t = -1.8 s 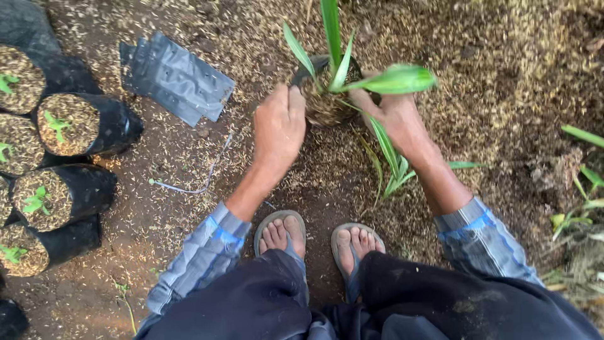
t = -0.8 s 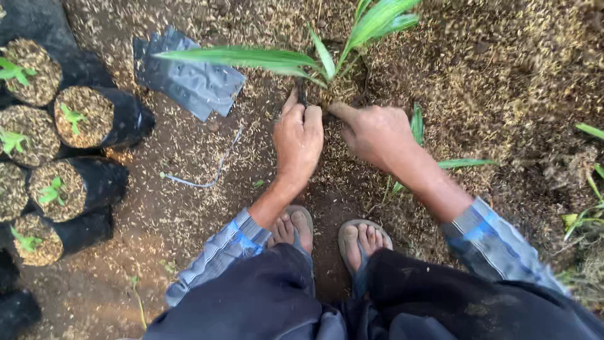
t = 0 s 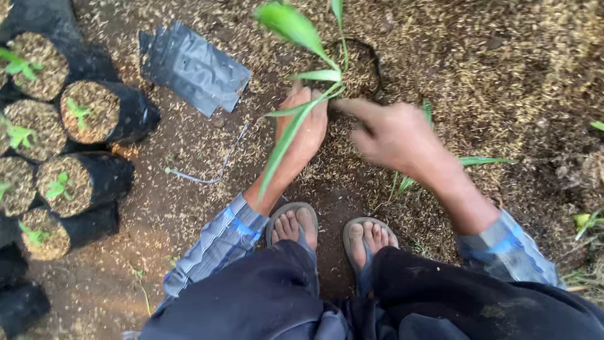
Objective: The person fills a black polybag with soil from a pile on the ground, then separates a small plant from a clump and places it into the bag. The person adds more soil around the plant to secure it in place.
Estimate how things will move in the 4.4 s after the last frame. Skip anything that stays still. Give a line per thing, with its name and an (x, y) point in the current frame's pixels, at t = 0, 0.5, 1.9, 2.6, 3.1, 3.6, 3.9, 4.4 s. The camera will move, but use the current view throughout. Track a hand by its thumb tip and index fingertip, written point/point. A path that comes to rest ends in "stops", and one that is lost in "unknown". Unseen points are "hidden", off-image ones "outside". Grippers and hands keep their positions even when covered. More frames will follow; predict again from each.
seedling with long green leaves: (332, 76) (338, 76) (367, 102) (355, 131) (350, 121) (340, 58) (338, 43) (340, 47)
left hand: (320, 97)/(313, 110) (316, 84)/(303, 92) (364, 98)/(366, 82) (352, 120)/(357, 95) (341, 112)/(355, 85) (358, 71)/(351, 70) (359, 58)/(355, 56) (357, 63)/(355, 53)
right hand: (357, 130)/(342, 105) (356, 138)/(339, 113) (446, 34)/(454, 24) (344, 37)/(335, 45) (357, 76)/(355, 66) (419, 51)/(424, 32) (387, 79)/(387, 57) (356, 93)/(358, 80)

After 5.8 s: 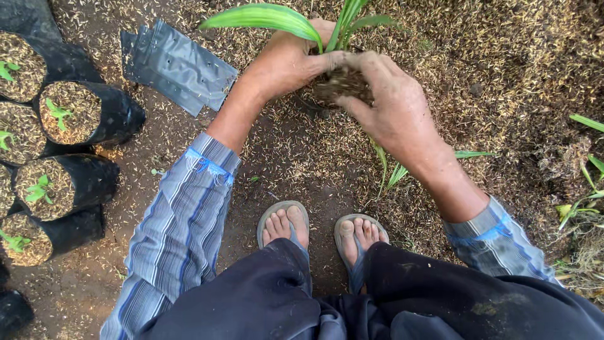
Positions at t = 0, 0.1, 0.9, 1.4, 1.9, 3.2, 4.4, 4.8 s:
soil-filled black polybag: (330, 83) (327, 82) (329, 83) (325, 76) (322, 73) (320, 81) (330, 76) (328, 76)
seedling with long green leaves: (330, 40) (328, 39) (327, 61) (327, 61) (321, 73) (313, 61) (324, 60) (324, 62)
left hand: (347, 62)/(343, 52) (344, 59)/(337, 52) (312, 88)/(313, 62) (317, 85)/(316, 61) (315, 93)/(296, 63) (332, 67)/(326, 32) (304, 31)/(310, 19) (311, 39)/(310, 14)
right hand: (340, 99)/(352, 69) (338, 98)/(343, 75) (347, 84)/(353, 69) (338, 62)/(342, 45) (347, 94)/(355, 72) (300, 134)/(312, 93) (362, 31)/(355, 20) (334, 47)/(331, 27)

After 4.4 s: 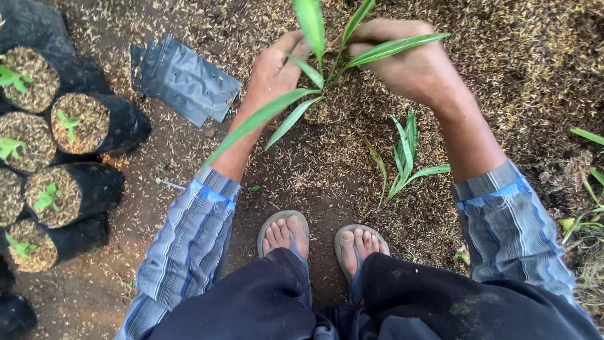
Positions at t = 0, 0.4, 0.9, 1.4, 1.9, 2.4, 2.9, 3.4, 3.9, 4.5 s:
soil-filled black polybag: (332, 90) (330, 89) (329, 91) (326, 82) (319, 56) outside outside (39, 2) (42, 16) (42, 16)
seedling with long green leaves: (327, 74) (327, 76) (324, 72) (326, 52) (316, 13) outside outside outside outside outside
empty black polybag: (196, 83) (196, 83) (196, 83) (196, 83) (196, 83) (196, 83) (196, 83) (196, 83) (196, 83) (195, 68)
left hand: (307, 47)/(312, 35) (314, 55)/(313, 31) (287, 35)/(290, 28) (274, 93)/(277, 94) (196, 137)/(190, 132) (191, 151)/(179, 148) (205, 161)/(191, 156) (204, 165)/(192, 160) (194, 159)/(182, 157) (225, 88)/(215, 76)
right hand: (363, 47)/(357, 37) (336, 62)/(333, 43) (378, 3)/(374, 4) (355, 70)/(359, 77) (358, 57)/(358, 70) outside outside outside/(123, 13) outside (363, 134)/(361, 113)

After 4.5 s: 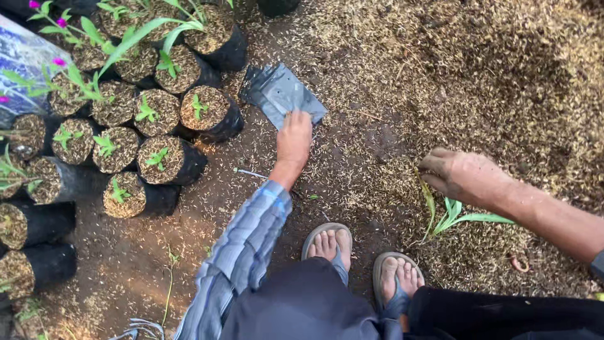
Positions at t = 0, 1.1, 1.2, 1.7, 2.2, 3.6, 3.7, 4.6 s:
empty black polybag: (291, 98) (283, 95) (282, 89) (310, 77) (240, 139) (391, 150) (402, 132) (430, 159)
empty black polybag: hidden hidden hidden (328, 68) (355, 136) (292, 110) stops
left hand: (307, 119)/(302, 107) (286, 96)/(267, 105) (276, 80)/(256, 96) (324, 80)/(299, 101) (237, 163)/(218, 162) (365, 145)/(365, 130) (374, 140)/(369, 133) (408, 188)/(420, 166)
right hand: (423, 182)/(422, 165) (452, 177)/(427, 166) (454, 173)/(423, 163) (389, 122)/(397, 77) (363, 134)/(358, 124) (425, 133)/(437, 103) (402, 156)/(404, 140) (423, 159)/(419, 149)

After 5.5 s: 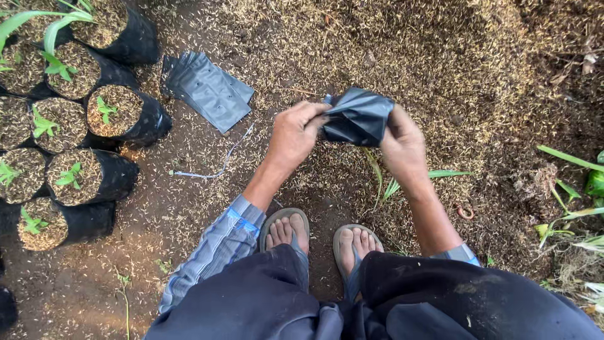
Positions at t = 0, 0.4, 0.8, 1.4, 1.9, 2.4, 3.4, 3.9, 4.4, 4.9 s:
empty black polybag: (357, 117) (350, 130) (348, 127) (375, 126) (384, 145) (376, 141) (342, 118) (373, 136) (323, 87) (321, 91)
left hand: (325, 119)/(329, 105) (315, 128)/(313, 109) (311, 117)/(304, 102) (329, 109)/(330, 98) (343, 132)/(351, 108) (340, 116)/(336, 97) (301, 114)/(297, 101) (328, 129)/(331, 114) (321, 89)/(304, 62) (301, 81)/(302, 75)
right hand: (372, 120)/(372, 103) (380, 126)/(363, 127) (369, 125)/(363, 122) (369, 127)/(363, 113) (343, 133)/(342, 119) (344, 153)/(338, 134) (341, 148)/(339, 134) (358, 130)/(352, 120) (349, 76)/(335, 82) (392, 52)/(409, 25)

